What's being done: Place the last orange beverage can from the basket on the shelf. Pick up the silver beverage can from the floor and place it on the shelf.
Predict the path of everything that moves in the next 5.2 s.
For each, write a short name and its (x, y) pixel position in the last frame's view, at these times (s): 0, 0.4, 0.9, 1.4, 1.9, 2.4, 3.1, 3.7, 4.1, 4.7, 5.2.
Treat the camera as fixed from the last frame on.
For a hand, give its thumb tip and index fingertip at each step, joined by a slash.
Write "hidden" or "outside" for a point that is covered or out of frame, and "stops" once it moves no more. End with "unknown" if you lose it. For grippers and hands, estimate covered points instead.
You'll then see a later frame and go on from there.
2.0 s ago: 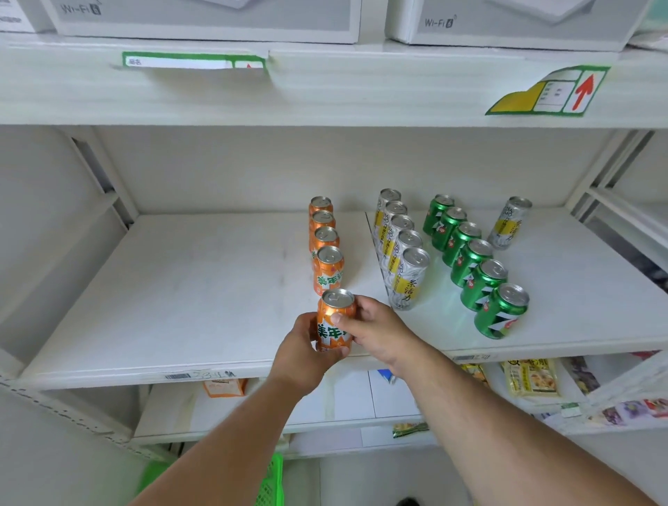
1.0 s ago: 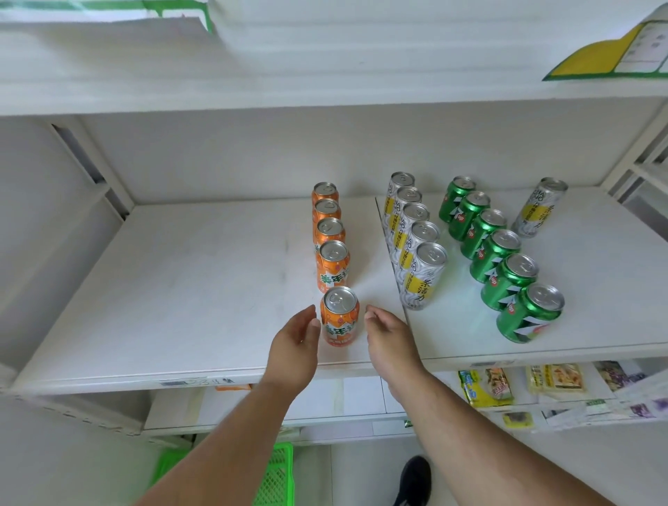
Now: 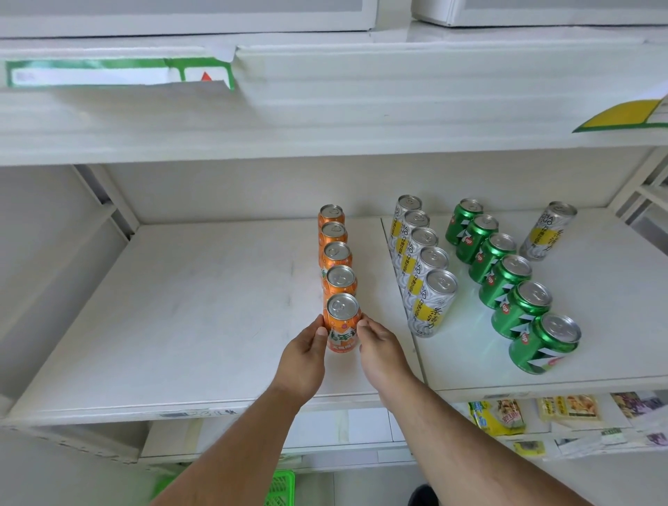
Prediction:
left hand: (324, 325)/(327, 313) (326, 337)/(313, 322) (371, 376)/(363, 354) (531, 500)/(506, 457) outside outside outside outside outside outside outside
right hand: (362, 319)/(350, 312) (369, 327)/(370, 318) (410, 358)/(414, 342) outside/(589, 476) outside outside outside outside outside outside outside

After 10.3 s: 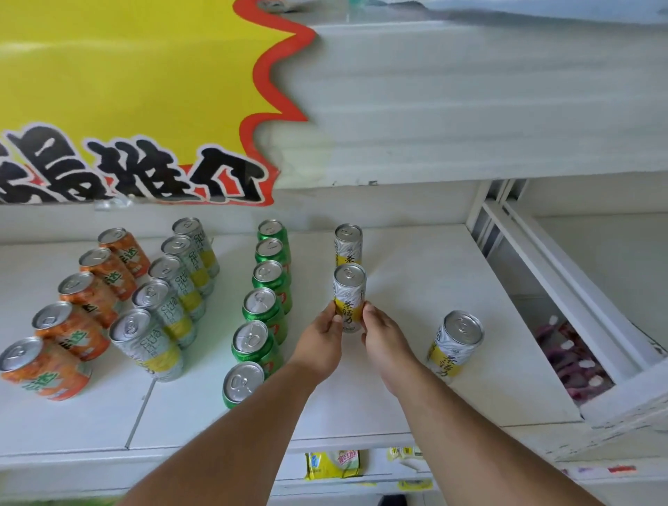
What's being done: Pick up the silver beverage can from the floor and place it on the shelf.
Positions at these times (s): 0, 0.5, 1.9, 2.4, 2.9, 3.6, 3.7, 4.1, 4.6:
slim silver and yellow can: (350, 297) (352, 278) stops
slim silver and yellow can: (453, 345) (453, 345) (453, 345) (447, 346) (381, 345) (362, 344) (358, 340) (355, 317) (353, 302)
left hand: (339, 316)/(342, 298) (347, 294)/(347, 281) (414, 354)/(409, 340) (434, 351)/(452, 343) (369, 354)/(382, 338) (354, 366)/(350, 343) (354, 364)/(347, 340) (351, 335)/(341, 318) (350, 316)/(340, 302)
right hand: (365, 305)/(350, 304) (369, 285)/(354, 287) (478, 373)/(471, 365) (467, 358)/(449, 351) (405, 350)/(384, 349) (381, 356)/(364, 352) (378, 352)/(365, 343) (371, 324)/(364, 315) (370, 310)/(361, 312)

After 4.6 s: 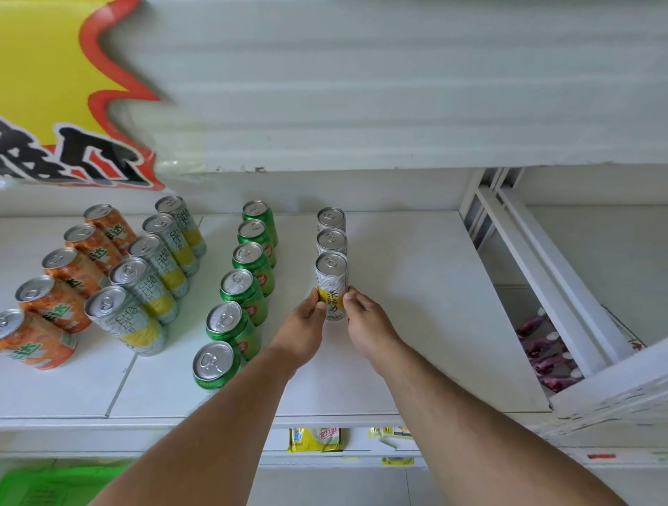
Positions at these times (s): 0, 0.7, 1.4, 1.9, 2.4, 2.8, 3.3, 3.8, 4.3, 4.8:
left hand: (326, 300)/(321, 286) (324, 329)/(315, 308) outside/(276, 479) outside outside outside outside outside outside outside
right hand: (348, 295)/(339, 296) (359, 315)/(357, 309) outside outside outside outside outside outside outside outside

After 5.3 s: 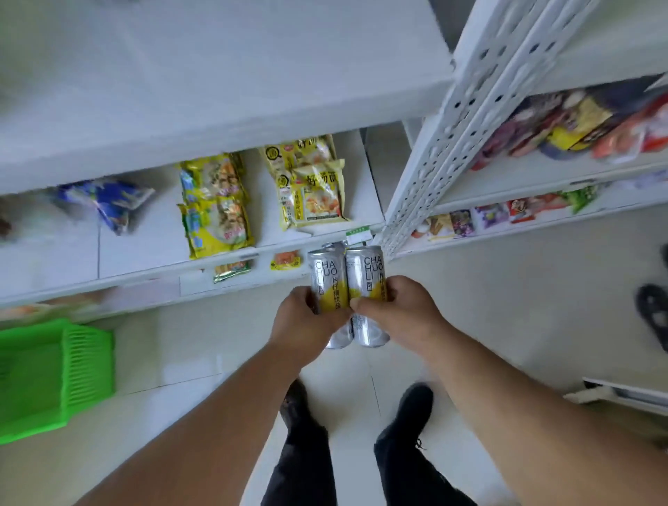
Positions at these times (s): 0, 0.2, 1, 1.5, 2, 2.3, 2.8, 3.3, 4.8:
slim silver and yellow can: (331, 297) (308, 287) outside outside outside outside outside outside outside
slim silver and yellow can: (367, 295) (366, 282) (172, 67) outside outside stops
left hand: (349, 307)/(328, 304) (336, 304)/(309, 294) (97, 117)/(32, 64) outside (104, 60)/(46, 5) (42, 71)/outside (28, 120)/(25, 29) (54, 112)/(51, 12) (60, 50)/outside
right hand: (353, 303)/(362, 301) (342, 292)/(361, 282) (140, 92)/(182, 78) (193, 16)/outside (217, 51)/(258, 12) (63, 43)/(86, 30) outside (56, 3)/(43, 8) outside

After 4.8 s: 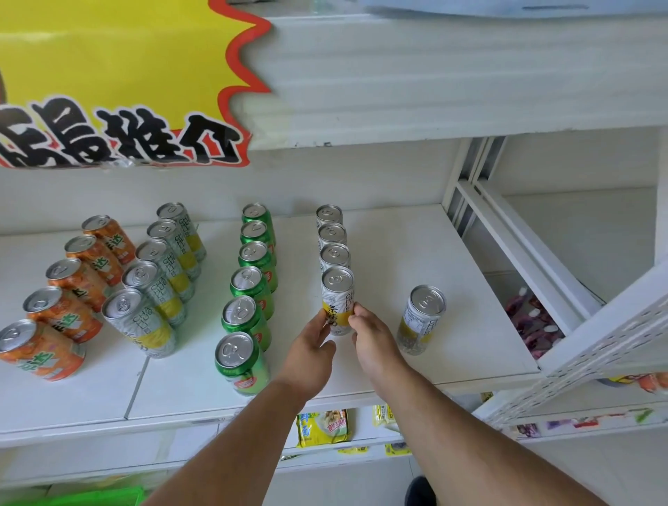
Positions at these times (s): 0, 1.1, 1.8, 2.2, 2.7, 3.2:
slim silver and yellow can: (337, 300) (351, 299) stops
slim silver and yellow can: (420, 319) (420, 319) (384, 328) (351, 339) (340, 336) (339, 332)
left hand: (328, 348)/(330, 309) (390, 350)/(383, 320) (379, 354)/(383, 325) (336, 384)/(336, 342) (327, 383)/(316, 342) (334, 380)/(336, 334)
right hand: (347, 318)/(345, 302) (442, 352)/(439, 335) (403, 350)/(393, 349) (374, 371)/(352, 359) (371, 358)/(364, 344) (361, 337)/(347, 329)

